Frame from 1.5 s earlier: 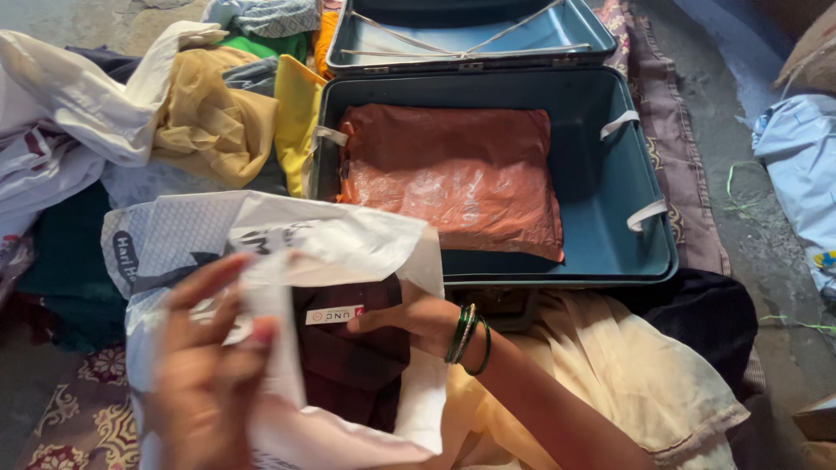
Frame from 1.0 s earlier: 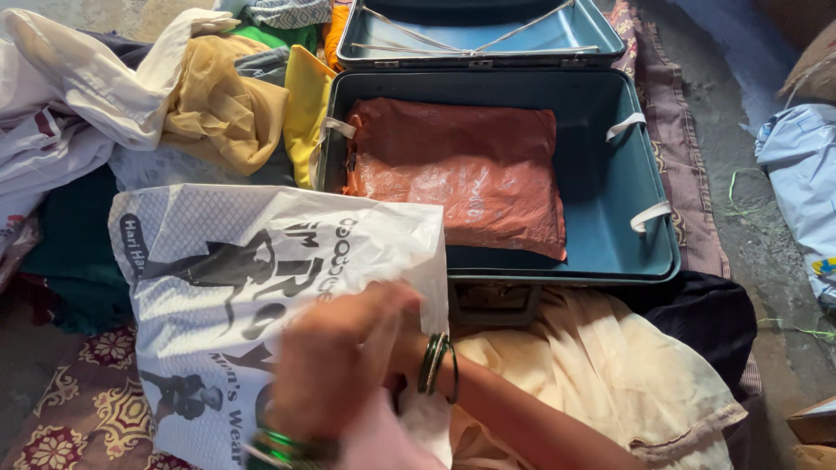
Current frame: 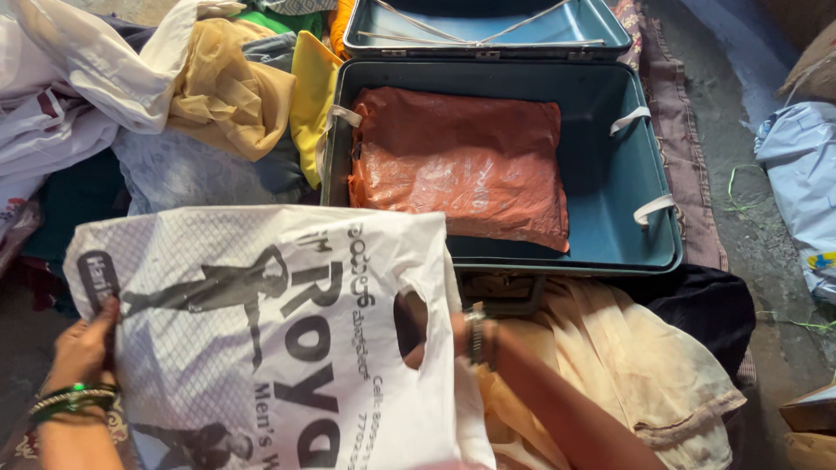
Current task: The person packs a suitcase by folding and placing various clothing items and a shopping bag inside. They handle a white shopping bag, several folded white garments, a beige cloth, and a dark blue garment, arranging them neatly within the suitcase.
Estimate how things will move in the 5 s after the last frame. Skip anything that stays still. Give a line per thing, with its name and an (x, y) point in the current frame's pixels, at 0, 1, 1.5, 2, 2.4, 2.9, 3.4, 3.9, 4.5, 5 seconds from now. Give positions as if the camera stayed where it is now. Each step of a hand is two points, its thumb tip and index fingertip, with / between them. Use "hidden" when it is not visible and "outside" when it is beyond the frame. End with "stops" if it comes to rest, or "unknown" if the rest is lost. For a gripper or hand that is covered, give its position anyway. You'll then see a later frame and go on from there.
white printed plastic shopping bag: (274, 346) (279, 369) (255, 395) (282, 378) (301, 376) (265, 350) (343, 296) (343, 294) (349, 286) (348, 280)
left hand: (111, 308)/(119, 316) (131, 313)/(141, 325) (78, 340)/(59, 304) (115, 329)/(112, 298) (147, 328)/(156, 332) (92, 294)/(102, 288) (177, 212)/(185, 239) (180, 195)/(175, 205) (193, 199)/(143, 191) (179, 223)/(183, 198)
right hand: (401, 366)/(381, 353) (278, 355)/(316, 298) (296, 354)/(299, 306) (297, 349)/(295, 282) (440, 262)/(474, 289) (436, 232)/(430, 238) (467, 184)/(460, 195) (478, 145)/(492, 171) (471, 178)/(475, 194) (476, 163)/(489, 115)

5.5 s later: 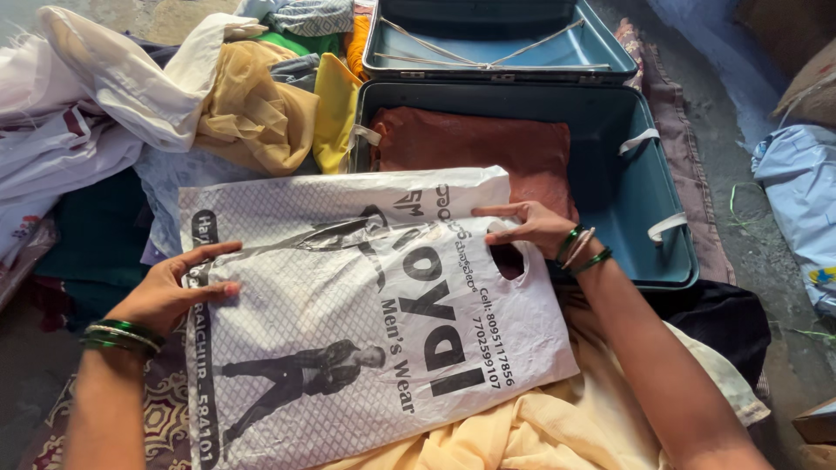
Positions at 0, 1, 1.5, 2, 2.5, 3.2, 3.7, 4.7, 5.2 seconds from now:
white printed plastic shopping bag: (368, 311) (385, 365) (383, 353) (441, 286) (479, 238) (463, 182) (468, 175) (488, 169) (488, 168)
left hand: (235, 289)/(243, 249) (167, 365)/(171, 341) (246, 392)/(226, 373) (276, 272)/(282, 262) (336, 206)/(337, 207) (371, 280)/(388, 238) (285, 325)/(285, 284) (432, 157)/(411, 139) (432, 156)/(410, 135)
right hand: (485, 242)/(473, 215) (577, 276)/(553, 260) (524, 297)/(499, 260) (598, 209)/(580, 200) (599, 228)/(584, 210) (558, 184)/(564, 187) (559, 176)/(581, 143) (429, 183)/(429, 144) (436, 176)/(432, 150)

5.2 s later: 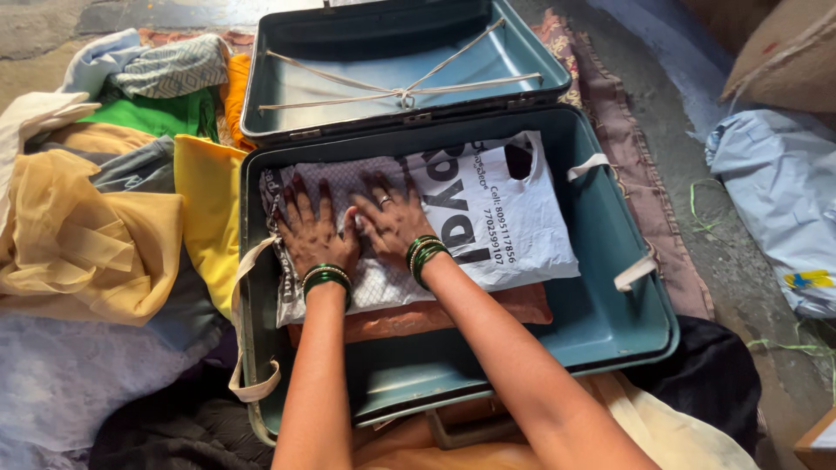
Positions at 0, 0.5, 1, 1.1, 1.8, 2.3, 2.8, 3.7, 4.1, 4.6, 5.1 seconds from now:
white printed plastic shopping bag: (421, 222) (410, 226) (401, 227) (405, 228) (405, 226) (421, 233) stops
plain white folded cloth: (26, 131) (26, 131) (26, 131) (26, 131) (26, 131) (26, 131) (26, 131) (26, 131) (26, 131) outside outside
left hand: (352, 209)/(321, 181) (352, 216)/(317, 187) (351, 218)/(313, 187) (349, 218)/(313, 189) (352, 221)/(310, 192) (350, 232)/(322, 202) (378, 342)/(360, 338) (345, 347)/(341, 354) (95, 260)/(28, 214) (3, 229)/(1, 227) outside
right hand: (365, 223)/(356, 190) (495, 187)/(523, 153) (495, 183)/(517, 159) (489, 183)/(517, 155) (486, 189)/(520, 163) (423, 232)/(459, 181) (415, 257)/(421, 204) (404, 343)/(396, 301) (404, 349)/(402, 335) (398, 343)/(392, 324) (396, 352)/(392, 333)

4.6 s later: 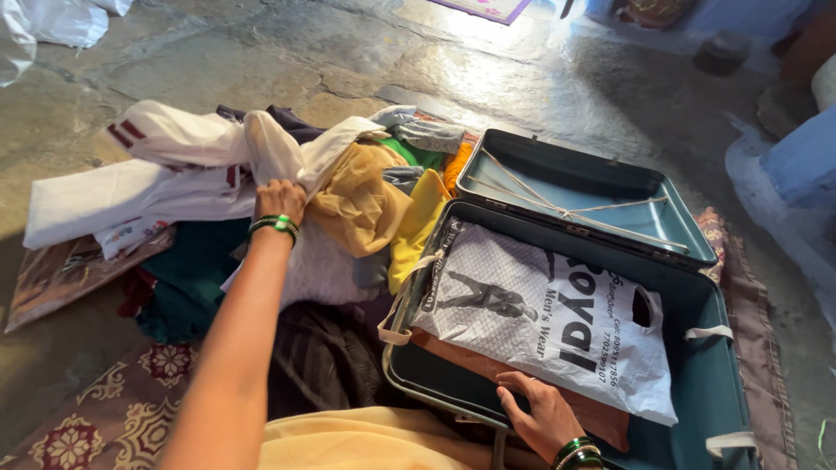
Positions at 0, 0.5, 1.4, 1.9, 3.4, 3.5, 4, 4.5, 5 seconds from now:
white printed plastic shopping bag: (549, 313) (549, 313) (549, 313) (549, 313) (549, 313) (549, 313) (616, 324) (613, 317) (620, 315)
plain white folded cloth: (294, 157) (292, 177) (416, 351) (416, 408) (493, 287) (493, 283) (498, 286) stops
left hand: (295, 193)/(293, 192) (298, 223)/(295, 200) (298, 303)/(319, 289) (370, 409)/(321, 351) (489, 284)/(480, 250) (488, 283)/(478, 248) (486, 281)/(476, 250) (485, 282)/(477, 251) (489, 280)/(482, 247)
right hand: (500, 391)/(498, 376) (499, 394)/(498, 381) (552, 424)/(527, 353) (511, 401)/(503, 361) (517, 292)/(537, 267) (525, 287)/(547, 265) (581, 301)/(615, 300) (610, 330)/(640, 319) (623, 332)/(657, 337)

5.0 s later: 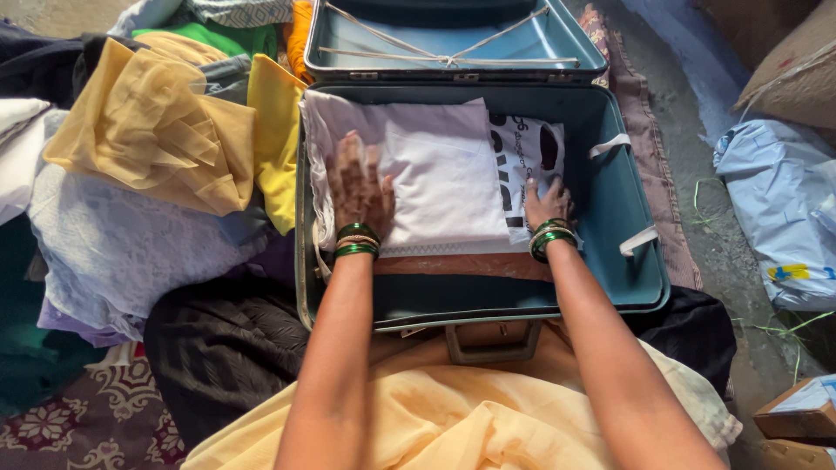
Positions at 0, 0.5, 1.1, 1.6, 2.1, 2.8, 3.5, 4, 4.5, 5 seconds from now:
plain white folded cloth: (402, 172) (402, 185) (407, 175) (422, 171) stops
white folded cloth with maroon border: (20, 146) (20, 146) (20, 146) (20, 146) outside outside outside (423, 330) (427, 335) (476, 300)
left hand: (389, 179)/(369, 143) (453, 245)/(465, 196) (429, 215)/(434, 211) (61, 282)/(44, 261) (18, 239)/outside (4, 220)/(9, 215) (267, 377)/(229, 357) (466, 340)/(497, 284) (410, 414)/(383, 319) (497, 386)/(500, 360)
right hand: (529, 183)/(558, 176) (515, 186)/(533, 163) (510, 182)/(527, 162) (506, 184)/(521, 164) (511, 182)/(525, 160) (511, 181)/(524, 160) (483, 198)/(497, 156) (473, 302)/(436, 237) (438, 269)/(413, 254) (482, 268)/(470, 222)

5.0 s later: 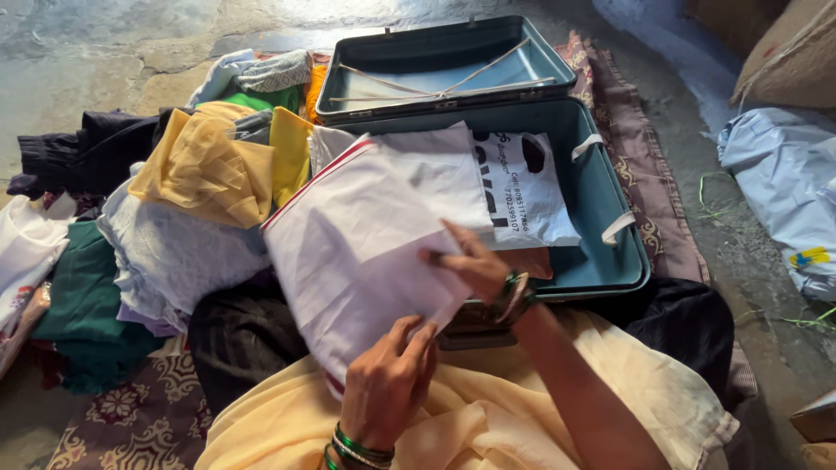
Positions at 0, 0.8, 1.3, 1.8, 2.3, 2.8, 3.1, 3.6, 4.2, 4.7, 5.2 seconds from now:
white folded cloth with maroon border: (366, 255) (521, 204) (497, 197) (351, 166) (357, 173) (394, 196) (388, 187) (393, 185) (372, 167) (388, 187) (405, 190)
left hand: (427, 349)/(428, 325) (414, 276)/(410, 255) (410, 270)/(405, 263) (414, 281)/(406, 283) (339, 178)/(292, 151) (376, 203)/(361, 167) (371, 197)/(356, 161) (366, 192)/(350, 157) (305, 193)/(287, 177) (348, 174)/(324, 153) (407, 258)/(397, 184)
right hand: (433, 258)/(429, 223) (560, 223)/(589, 202) (546, 193)/(529, 192) (360, 246)/(365, 226) (339, 126)/(340, 93) (375, 185)/(377, 152) (373, 176)/(386, 133) (449, 168)/(457, 175) (456, 203)/(432, 189) (462, 219)/(498, 196) (501, 194)/(508, 185)

